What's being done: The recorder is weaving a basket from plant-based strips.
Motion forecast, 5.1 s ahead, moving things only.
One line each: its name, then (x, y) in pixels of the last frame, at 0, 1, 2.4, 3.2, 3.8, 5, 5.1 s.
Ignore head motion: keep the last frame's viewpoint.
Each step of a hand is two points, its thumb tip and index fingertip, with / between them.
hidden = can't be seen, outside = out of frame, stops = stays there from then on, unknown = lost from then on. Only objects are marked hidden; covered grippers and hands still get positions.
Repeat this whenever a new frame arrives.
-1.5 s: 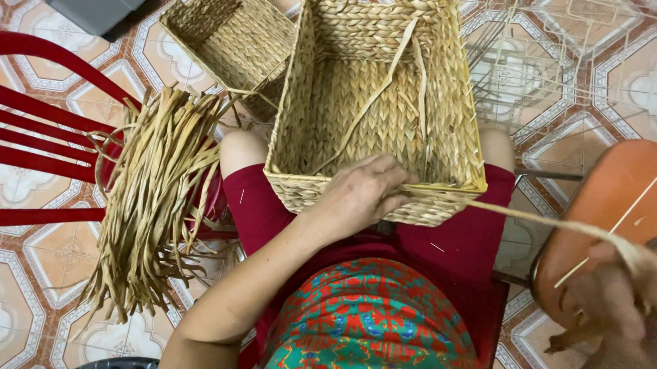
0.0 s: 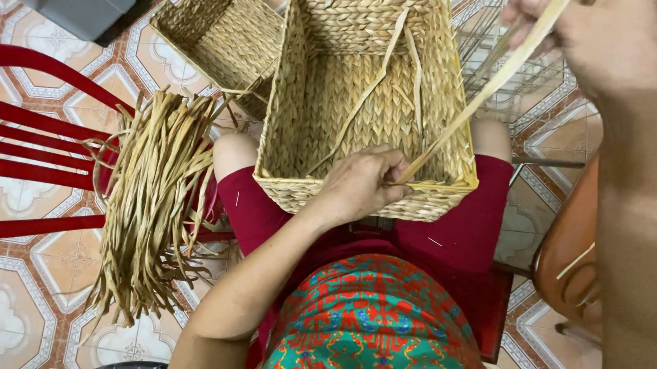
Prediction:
flat dried weaving strip: (493, 87) (458, 103) (409, 172) (478, 304) (510, 90) (468, 86) (441, 119)
left hand: (407, 194)/(396, 178) (401, 199)/(401, 176) (401, 181)/(391, 178) (401, 181)/(398, 175) (408, 200)/(400, 185) (401, 194)/(400, 180) (400, 197)/(402, 180)
right hand: outside/(532, 6) (414, 144)/(410, 143) (412, 228)/(419, 221) (451, 304)/(453, 276) (496, 83)/(481, 83) (484, 41)/(467, 65) (447, 79)/(436, 104)

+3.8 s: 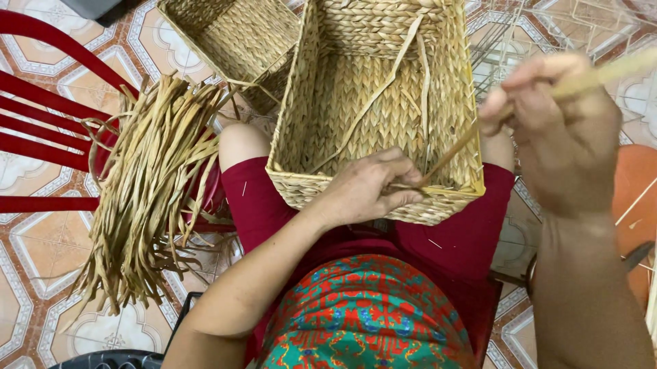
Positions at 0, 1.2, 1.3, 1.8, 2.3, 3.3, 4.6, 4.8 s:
flat dried weaving strip: (534, 97) (486, 92) (457, 123) (446, 118) (435, 127) (432, 133) (430, 163) (429, 165)
left hand: (419, 201)/(412, 186) (412, 195)/(411, 181) (411, 197)/(414, 181) (409, 191)/(409, 180) (410, 188)/(410, 176) (410, 186)/(409, 176) (409, 179)/(404, 184) (411, 177)/(403, 180)
right hand: (524, 88)/(508, 87) (505, 49)/(486, 72) (465, 84)/(453, 108) (434, 132)/(434, 135) (434, 151)/(422, 153) (413, 186)/(415, 178) (413, 200)/(423, 194) (414, 197)/(426, 204)

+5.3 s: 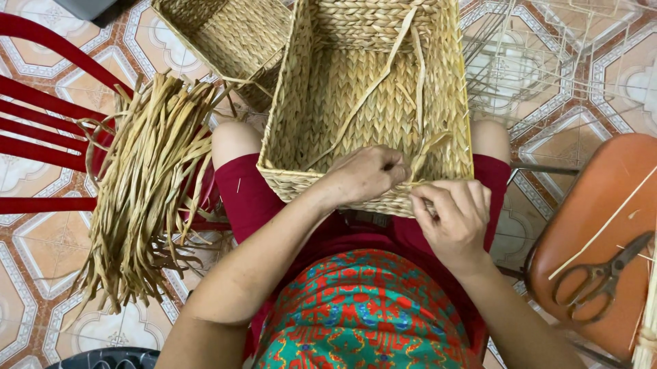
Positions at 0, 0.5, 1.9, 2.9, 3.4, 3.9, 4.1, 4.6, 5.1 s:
flat dried weaving strip: (424, 155) (422, 157) (532, 213) (442, 62) (449, 116) (451, 131) (448, 136) (441, 144) (440, 148)
left hand: (405, 173)/(403, 176) (404, 177)/(401, 179) (416, 202)/(419, 177) (421, 183)/(410, 178) (416, 193)/(412, 182) (419, 195)/(416, 182) (416, 195)/(414, 181) (415, 197)/(411, 175) (413, 196)/(409, 174)
right hand: (413, 191)/(419, 193) (411, 188)/(418, 189) (611, 231)/(608, 206) outside/(470, 7) (456, 102)/(445, 118) (438, 122)/(436, 138) (436, 167)/(434, 165) (430, 182)/(437, 175) (433, 178)/(434, 183)

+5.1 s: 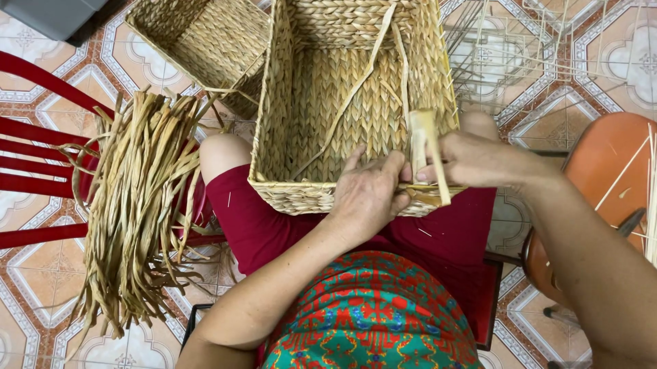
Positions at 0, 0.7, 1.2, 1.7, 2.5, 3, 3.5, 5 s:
flat dried weaving strip: (429, 146) (412, 156) (479, 282) (523, 280) (460, 78) (467, 84) (436, 118) (407, 134)
left hand: (404, 196)/(399, 174) (409, 176)/(398, 178) (409, 176)/(394, 179) (407, 176)/(393, 177) (425, 199)/(412, 186) (417, 194)/(407, 179) (412, 194)/(403, 174) (412, 182)/(402, 177)
right hand: (424, 175)/(425, 180) (443, 203)/(432, 179) (554, 338)/(542, 331) (508, 263)/(476, 252) (485, 31)/(478, 13) (500, 28)/(488, 29) (441, 111)/(433, 117) (430, 180)/(429, 183)

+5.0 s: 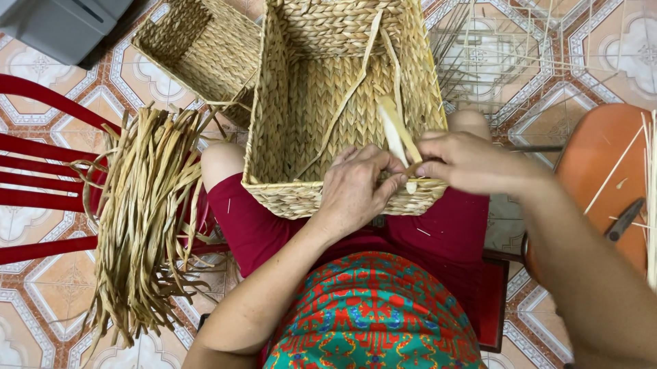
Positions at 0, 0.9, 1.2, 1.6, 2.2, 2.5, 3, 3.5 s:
large rectangular woven basket: (348, 108) (349, 110) (350, 111) (352, 105) (359, 124) (366, 122) (355, 120) (349, 122)
flat dried weaving strip: (397, 133) (471, 284) (511, 264) (530, 268) (537, 155) (526, 120) (529, 128) (503, 114)
left hand: (404, 179)/(395, 175) (407, 183)/(395, 186) (404, 183)/(393, 185) (402, 187)/(407, 178) (373, 193)/(365, 179) (371, 167)/(361, 167) (363, 182)/(353, 182) (357, 174)/(346, 186)
right hand: (424, 178)/(424, 181) (490, 266)/(487, 237) (443, 232)/(434, 217) (483, 240)/(471, 235) (482, 132)/(472, 117) (482, 108)/(473, 97) (495, 131)/(478, 131) (460, 136)/(443, 134)

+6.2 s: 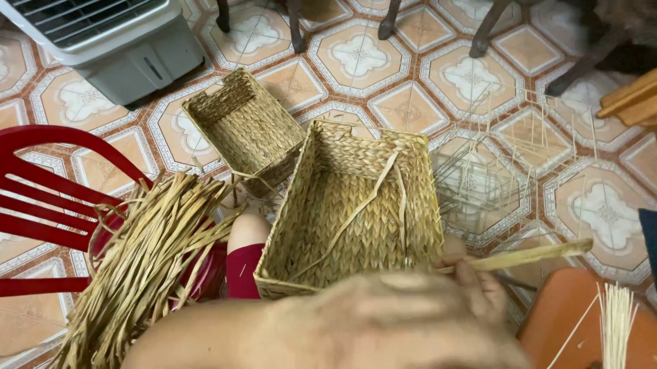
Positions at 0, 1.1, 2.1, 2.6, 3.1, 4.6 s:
large rectangular woven basket: (355, 215) (365, 196) stops
flat dried weaving strip: (508, 259) (455, 228) (452, 238) (442, 256) (439, 246) outside
right hand: (464, 264)/(448, 260) (473, 195)/(467, 191) (450, 244)/(440, 245) (425, 283)/(424, 276) (437, 285)/(429, 263) outside/(460, 360)

